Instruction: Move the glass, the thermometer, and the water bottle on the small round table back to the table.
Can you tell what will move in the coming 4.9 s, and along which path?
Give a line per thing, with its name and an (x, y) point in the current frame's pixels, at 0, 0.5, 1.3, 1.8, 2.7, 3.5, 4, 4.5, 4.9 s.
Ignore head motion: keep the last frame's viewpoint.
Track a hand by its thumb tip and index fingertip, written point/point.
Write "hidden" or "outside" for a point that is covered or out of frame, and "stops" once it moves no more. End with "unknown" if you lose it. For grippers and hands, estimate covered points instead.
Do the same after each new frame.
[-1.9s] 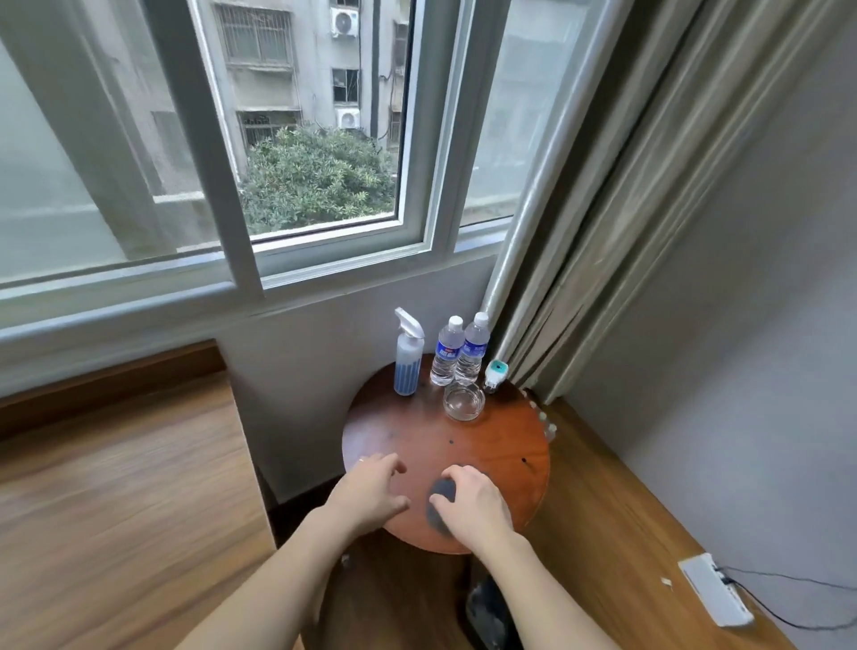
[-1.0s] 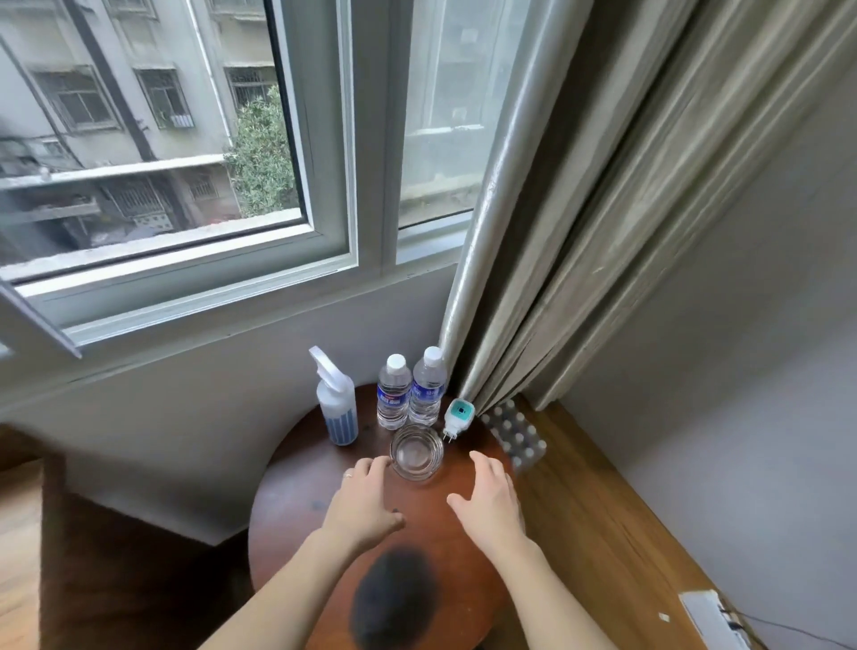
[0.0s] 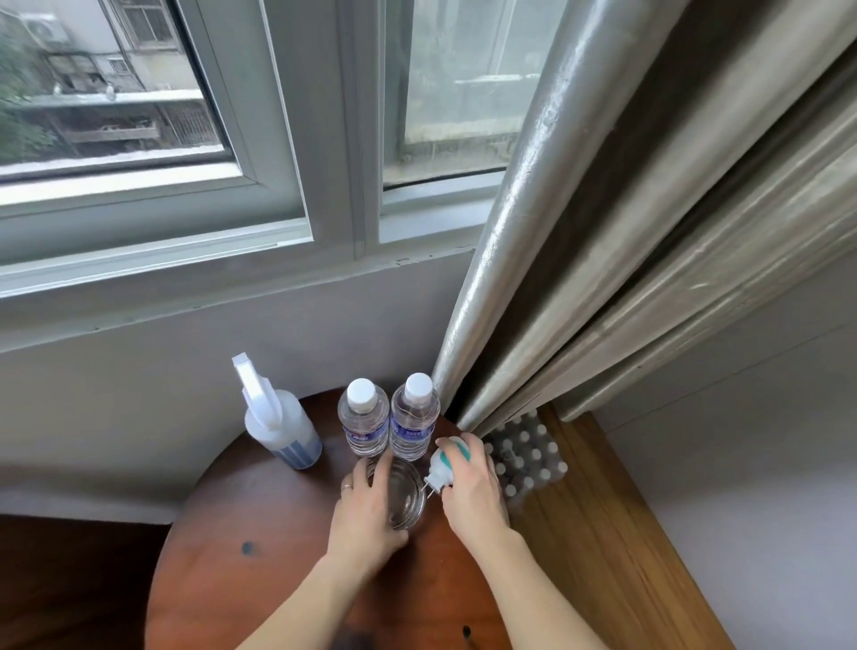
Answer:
clear glass ashtray: (399, 493) (356, 515) outside hidden hidden hidden hidden outside outside
white and teal plug-in device (thermometer): (447, 462) (411, 488) outside hidden hidden hidden hidden hidden hidden
left hand: (406, 530)/(385, 447) (361, 575)/(336, 470) outside unknown
right hand: (452, 484)/(440, 437) (410, 513)/(408, 453) outside unknown

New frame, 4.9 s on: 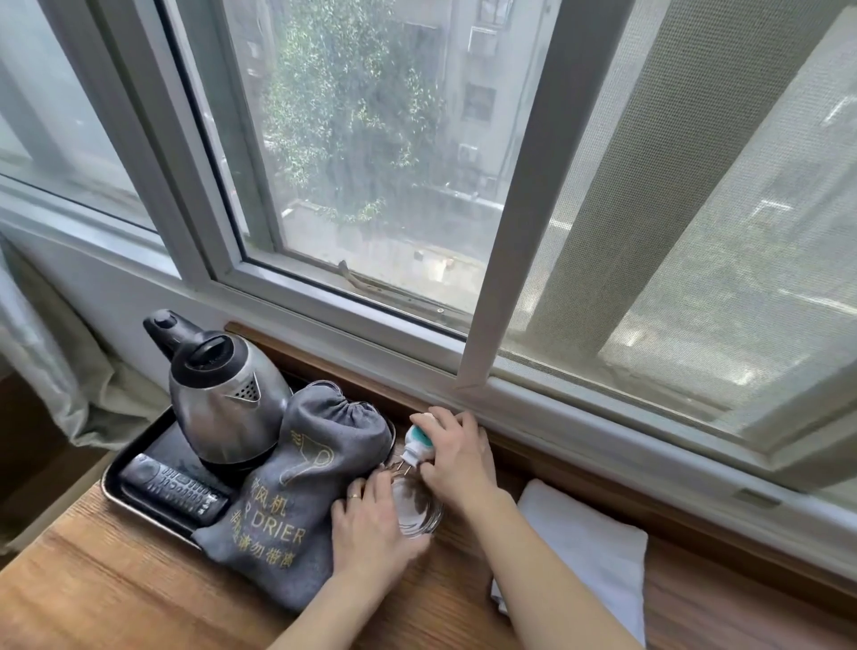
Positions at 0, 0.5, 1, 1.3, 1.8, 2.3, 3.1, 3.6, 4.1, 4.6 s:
white and teal plug-in device (thermometer): (418, 444) (417, 438) (418, 440) (418, 440) (425, 436) (428, 433) (435, 443) (422, 447) (422, 447) hidden
left hand: (434, 552)/(391, 496) (440, 571)/(393, 494) (438, 547)/(391, 475) (426, 556)/(393, 484) (431, 499)/(442, 434) (426, 486)/(445, 429) (446, 487)/(451, 433) (562, 580)/(568, 499) outside outside
right hand: (426, 461)/(412, 417) (427, 461)/(412, 408) (428, 472)/(430, 410) (430, 489)/(462, 433) (437, 517)/(467, 470) (439, 528)/(444, 484) (449, 496)/(480, 462) (597, 578)/(645, 542) outside outside

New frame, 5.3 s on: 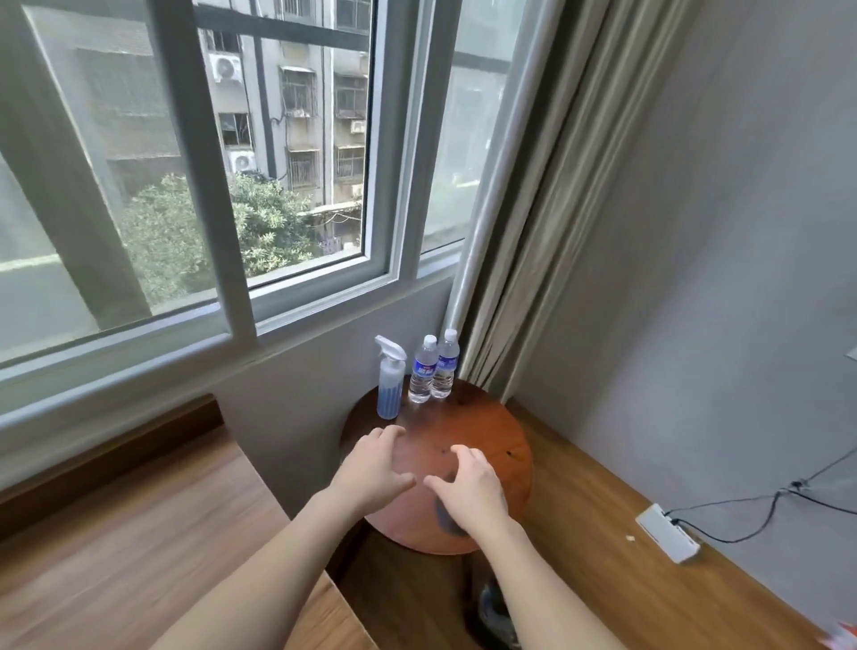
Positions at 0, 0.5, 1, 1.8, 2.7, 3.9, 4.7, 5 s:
water bottle with blue label: (423, 370) (423, 370) (423, 370) (424, 369) (428, 351) (17, 547) outside outside
water bottle with blue label: (445, 365) (445, 365) (445, 365) (444, 362) (455, 350) (105, 495) outside outside
left hand: (415, 475)/(403, 427) (457, 403)/(439, 376) (461, 361)/(445, 342) (441, 362)/(428, 347) (449, 339)/(428, 324) (50, 524)/outside outside unknown
right hand: (424, 472)/(452, 442) (466, 407)/(481, 389) (464, 372)/(473, 359) (444, 358)/(449, 344) (447, 342)/(462, 333) (66, 519)/(99, 466) outside outside

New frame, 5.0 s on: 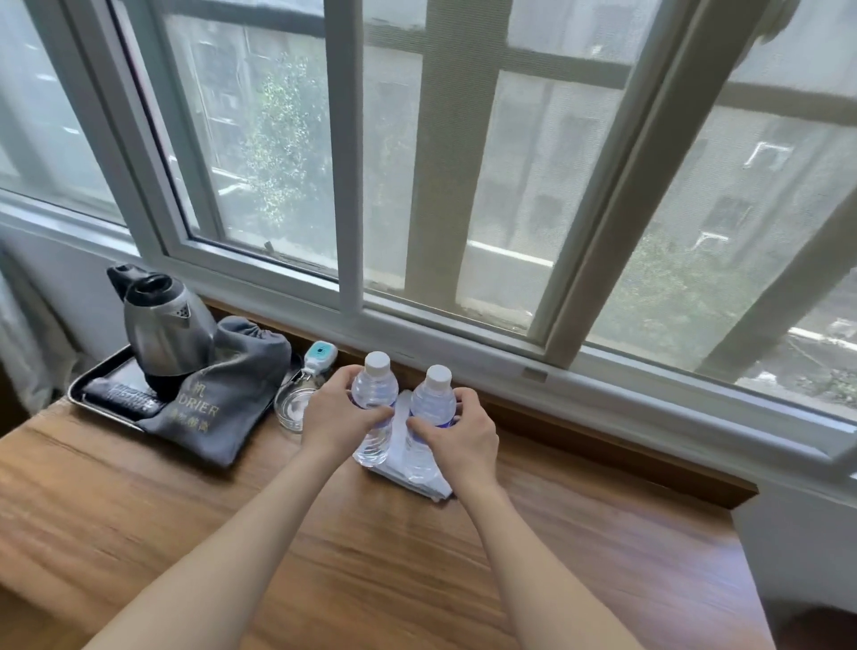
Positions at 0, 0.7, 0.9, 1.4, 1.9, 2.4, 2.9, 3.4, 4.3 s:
water bottle with blue label: (374, 407) (341, 345) stops
water bottle with blue label: (430, 421) (370, 353) stops
left hand: (391, 415)/(373, 377) (356, 347)/(338, 318) (354, 342)/(340, 311) (361, 347)/(345, 318) (354, 350)/(346, 318) (354, 341)/(348, 307) (352, 315)/(358, 301) (352, 317)/(359, 302) (352, 331)/(353, 309)
right hand: (407, 422)/(440, 406) (353, 354)/(383, 344) (350, 349)/(379, 340) (357, 347)/(384, 338) (358, 353)/(382, 337) (355, 350)/(383, 331) (362, 344)/(385, 323) (358, 342)/(382, 325) (364, 357)/(381, 329)

